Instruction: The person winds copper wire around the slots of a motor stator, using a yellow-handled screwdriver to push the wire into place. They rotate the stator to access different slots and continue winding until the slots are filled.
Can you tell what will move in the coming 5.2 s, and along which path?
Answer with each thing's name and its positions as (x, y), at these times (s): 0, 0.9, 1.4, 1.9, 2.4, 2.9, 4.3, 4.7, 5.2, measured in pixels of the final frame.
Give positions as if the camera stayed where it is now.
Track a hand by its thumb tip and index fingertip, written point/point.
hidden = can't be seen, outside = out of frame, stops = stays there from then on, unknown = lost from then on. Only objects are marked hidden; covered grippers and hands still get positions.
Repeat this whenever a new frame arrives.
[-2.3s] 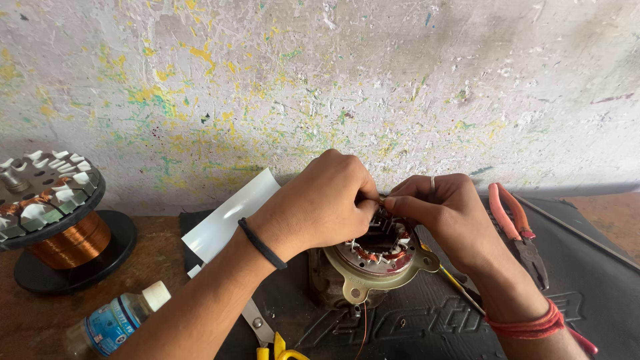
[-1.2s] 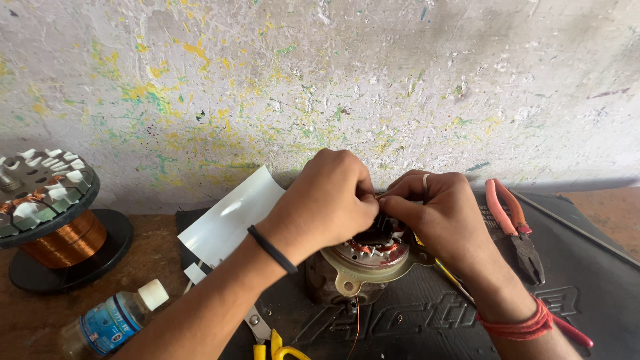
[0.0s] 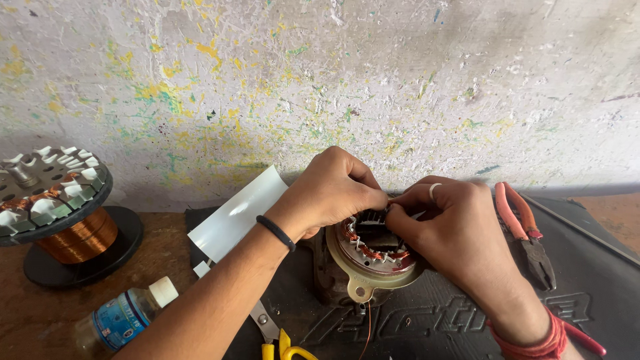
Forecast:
yellow-handled screwdriver: (450, 272) (450, 272) (450, 272) (450, 272) (450, 272) (450, 272) (526, 212) (497, 228) (472, 258)
left hand: (384, 202)/(380, 203) (380, 201)/(379, 199) (367, 203)/(360, 190) (357, 221)/(350, 204) (339, 214)/(338, 199) (338, 217)/(337, 205) (365, 225)/(364, 204) stops
right hand: (395, 213)/(397, 208) (402, 202)/(395, 205) (398, 197)/(397, 189) (367, 212)/(356, 198) (362, 218)/(347, 206) (360, 218)/(349, 201) (507, 197)/(524, 175) (505, 219)/(526, 207) (495, 238)/(503, 227)

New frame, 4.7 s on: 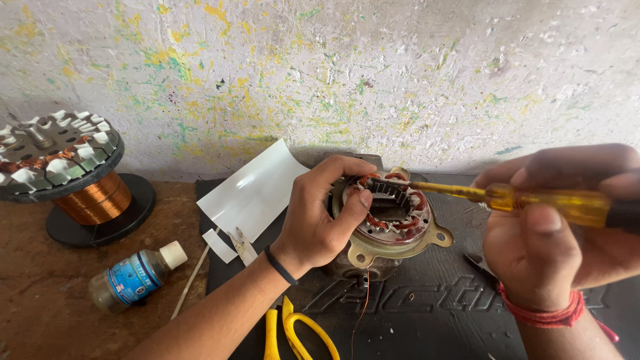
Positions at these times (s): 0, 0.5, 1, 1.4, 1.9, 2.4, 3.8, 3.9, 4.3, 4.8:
yellow-handled screwdriver: (510, 198) (481, 229) (502, 192) (484, 139) (519, 178) (502, 181) (480, 225) stops
right hand: (520, 191)/(545, 179) (507, 211)/(517, 201) (503, 165)/(499, 156) (444, 150)/(458, 135) (493, 149)/(526, 145) (459, 166)/(501, 158) (443, 198)/(489, 195) (442, 198)/(484, 199) (450, 199)/(489, 198) (435, 193)/(471, 201)

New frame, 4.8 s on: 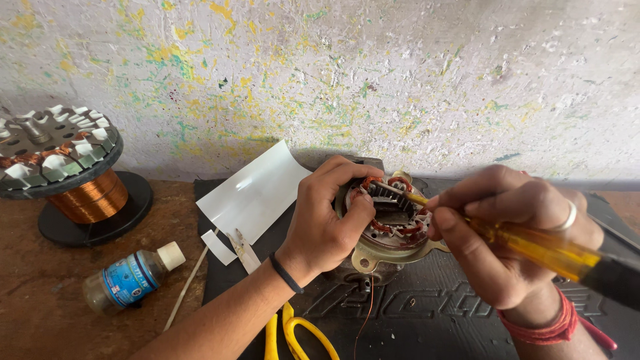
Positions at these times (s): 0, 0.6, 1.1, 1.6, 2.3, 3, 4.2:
yellow-handled screwdriver: (490, 229) (487, 111) (494, 157) (483, 116) (544, 90) (464, 252) (464, 252)
left hand: (364, 199)/(377, 181) (365, 200)/(370, 180) (362, 198)/(365, 189) (363, 198)/(362, 188) (363, 199)/(370, 185) (367, 194)/(370, 182) (376, 177)/(364, 178)
right hand: (445, 198)/(483, 207) (449, 114)/(458, 113) (455, 150)/(477, 136) (437, 129)/(467, 109) (526, 81)/(538, 75) (435, 160)/(429, 154) (391, 185)/(387, 182)

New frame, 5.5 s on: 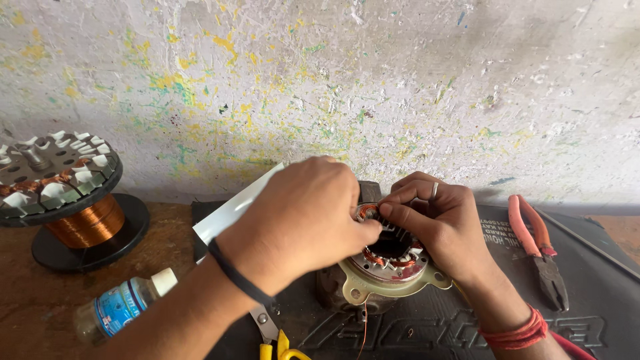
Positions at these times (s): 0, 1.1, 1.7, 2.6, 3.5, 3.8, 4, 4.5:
yellow-handled screwdriver: (460, 287) (460, 287) (460, 287) (460, 287) (483, 193) (474, 198) (482, 200) (471, 196)
left hand: (371, 228)/(336, 220) (362, 224)/(338, 222) (361, 225)/(342, 230) (364, 292)/(400, 186) (369, 301)/(405, 218) (369, 302)/(405, 219) (367, 302)/(403, 217) (372, 307)/(403, 217)
right hand: (387, 212)/(384, 210) (387, 211)/(384, 210) (387, 210)/(384, 211) (433, 235)/(436, 230) (524, 174)/(543, 150) (523, 181)/(543, 157) (533, 182)/(552, 166) (514, 177)/(531, 166)

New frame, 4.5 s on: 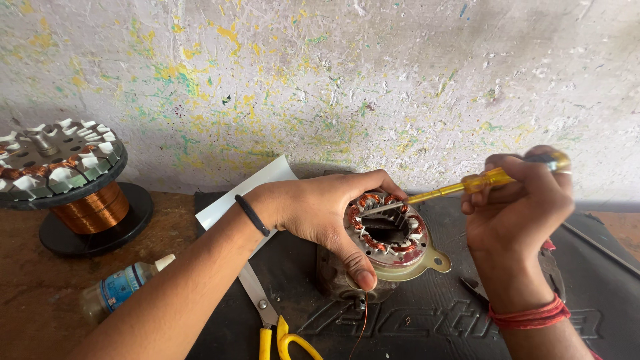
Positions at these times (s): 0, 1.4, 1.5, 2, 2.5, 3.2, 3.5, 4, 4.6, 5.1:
yellow-handled screwdriver: (468, 184) (458, 185) (459, 186) (547, 180) (465, 219) hidden hidden hidden hidden hidden
left hand: (369, 290)/(402, 206) (363, 289)/(404, 206) (366, 294)/(405, 209) (367, 292)/(396, 207) (357, 124)/(339, 133) (336, 221)/(357, 212) (348, 219)/(352, 217) (344, 217)/(357, 203) (358, 207)/(333, 199) (343, 213)/(326, 206)
right hand: (513, 168)/(530, 158) (470, 180)/(492, 129) (478, 179)/(495, 136) (600, 162)/(579, 153) (437, 217)/(447, 203) (398, 197)/(390, 191) (396, 197)/(387, 194) (393, 196)/(386, 197) stops

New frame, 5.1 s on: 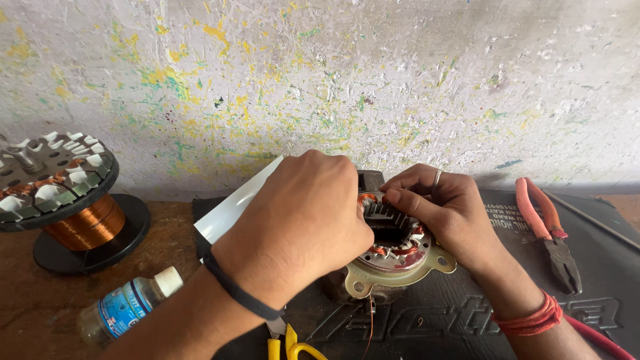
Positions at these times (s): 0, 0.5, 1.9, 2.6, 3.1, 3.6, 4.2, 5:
left hand: (347, 216)/(330, 209) (362, 214)/(341, 215) (341, 223)/(369, 210) (355, 224)/(361, 213) (362, 209)/(358, 194) (355, 212)/(352, 203) (370, 221)/(337, 199) (350, 254)/(341, 190)
right hand: (395, 195)/(387, 195) (398, 195)/(390, 194) (396, 197)/(388, 196) (413, 194)/(416, 181) (350, 311)/(377, 246) (348, 308)/(380, 254) (379, 303)/(382, 240) (435, 220)/(424, 203)

